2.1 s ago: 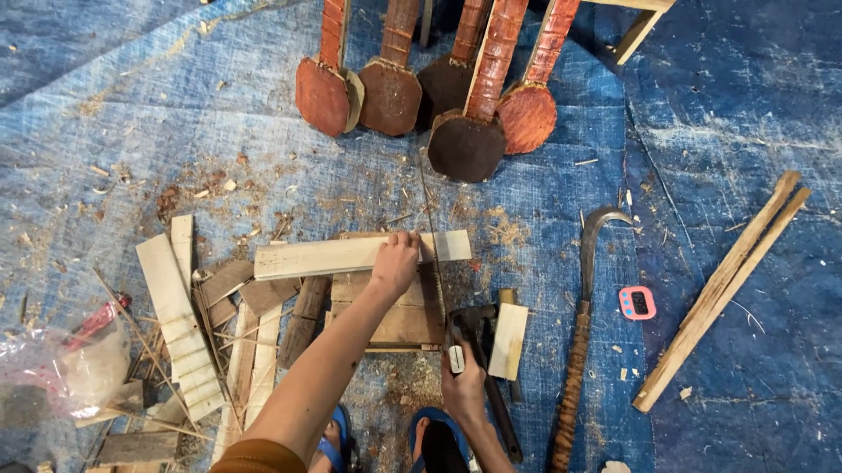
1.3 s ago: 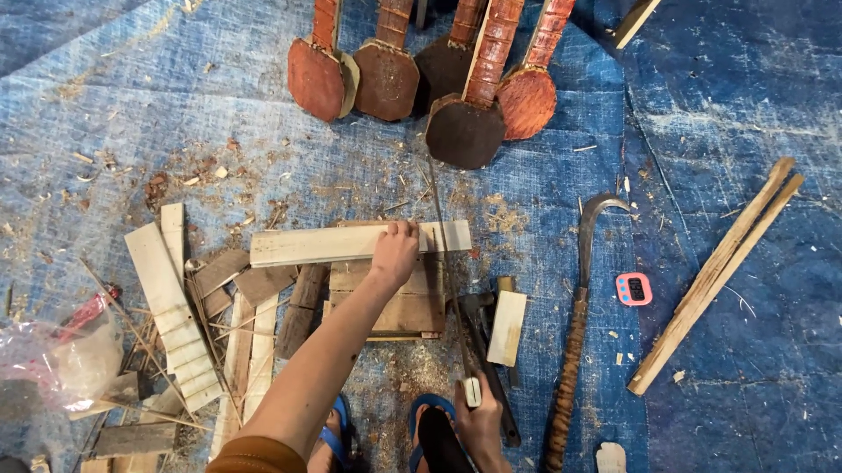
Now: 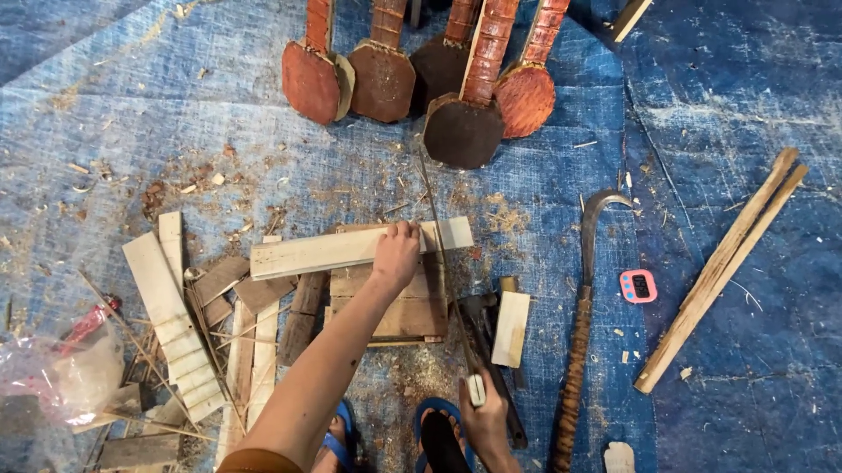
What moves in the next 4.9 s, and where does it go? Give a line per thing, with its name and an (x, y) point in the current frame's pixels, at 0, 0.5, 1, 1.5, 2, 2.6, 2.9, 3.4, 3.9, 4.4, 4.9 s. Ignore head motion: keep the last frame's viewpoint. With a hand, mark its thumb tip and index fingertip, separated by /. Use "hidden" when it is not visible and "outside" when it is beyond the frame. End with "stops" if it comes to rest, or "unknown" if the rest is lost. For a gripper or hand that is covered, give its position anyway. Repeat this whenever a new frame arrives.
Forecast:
left hand: (408, 247)/(409, 226) (402, 246)/(410, 226) (406, 249)/(408, 226) (401, 241)/(407, 226) (402, 242)/(408, 225) (405, 248)/(408, 218) (399, 237)/(399, 196) (248, 259)/(251, 259) (249, 268)/(248, 264) stops
right hand: (461, 385)/(473, 367) (464, 403)/(472, 385) (462, 401)/(469, 384) (461, 398)/(470, 383) (466, 396)/(476, 376) (460, 392)/(470, 374) (460, 394)/(473, 374) (461, 390)/(471, 372) (458, 392)/(468, 369) (458, 394)/(467, 369) (456, 394)/(463, 377)

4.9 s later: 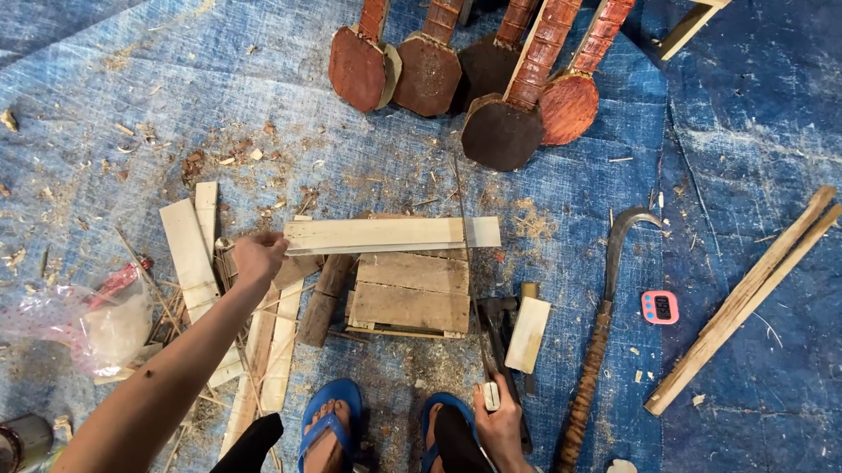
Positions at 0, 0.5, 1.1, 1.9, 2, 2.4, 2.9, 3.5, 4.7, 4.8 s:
left hand: (283, 244)/(283, 239) (283, 245)/(283, 239) (282, 246)/(283, 241) (284, 247)/(281, 239) (285, 246)/(282, 239) (285, 247)/(282, 240) (285, 243)/(280, 237) (284, 246)/(277, 237) (431, 234)/(433, 223) (433, 236)/(434, 223)

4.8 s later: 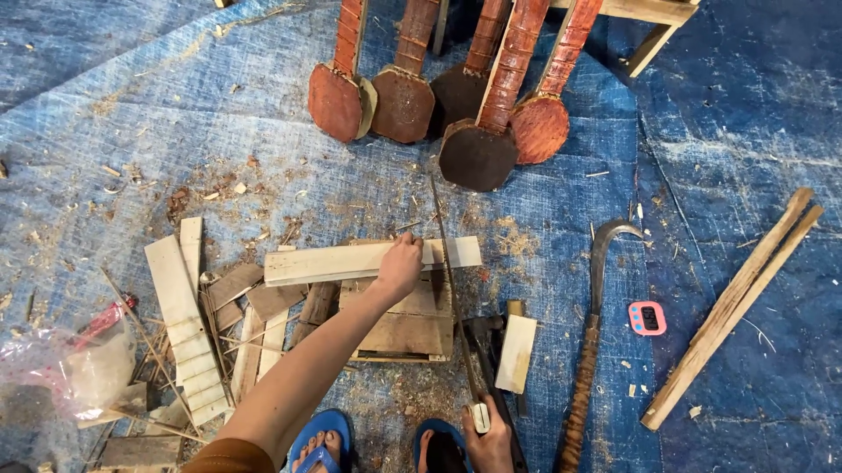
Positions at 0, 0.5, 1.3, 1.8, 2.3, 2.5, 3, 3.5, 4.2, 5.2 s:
hand saw with pale handle: (455, 313) (458, 312) (449, 308) (455, 311) (448, 310) (451, 311) (458, 310) (450, 310) (448, 289) (451, 307)
left hand: (414, 256)/(416, 244) (412, 258)/(416, 250) (250, 276)/(252, 272) (273, 275)/(269, 267) (387, 277)/(405, 244) (414, 267)/(416, 237) (410, 264)/(415, 238) (409, 266)/(419, 235) (411, 268)/(420, 234) (416, 267)/(419, 235)
right hand: (465, 414)/(477, 395) (470, 415)/(480, 394) (463, 409)/(474, 386) (465, 412)/(476, 389) (462, 413)/(472, 384) (461, 416)/(473, 389) (466, 412)/(477, 386) (459, 409)/(476, 380) (455, 372)/(464, 343) (455, 405)/(465, 387)

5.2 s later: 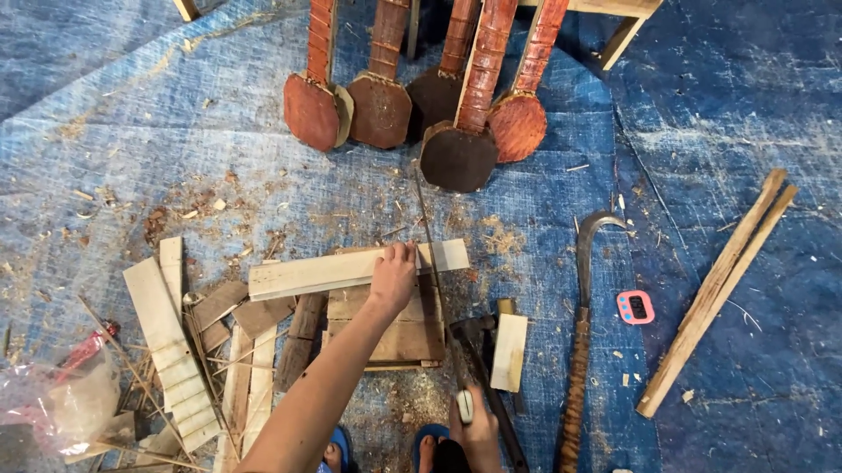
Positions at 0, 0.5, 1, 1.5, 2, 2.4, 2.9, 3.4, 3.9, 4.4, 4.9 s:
hand saw with pale handle: (443, 310) (448, 323) (514, 330) (498, 322) (447, 314) (448, 317) (448, 323) (442, 308) (436, 286) (439, 291) (504, 333)
right hand: (454, 408)/(463, 390) (467, 434)/(475, 410) (495, 437)/(516, 415) (484, 432)/(507, 410) (470, 415)/(480, 379) (466, 424)/(478, 388) (458, 440)/(468, 403) (459, 410)/(467, 376) (453, 376)/(457, 339) (450, 382)/(455, 342) (499, 436)/(517, 414)

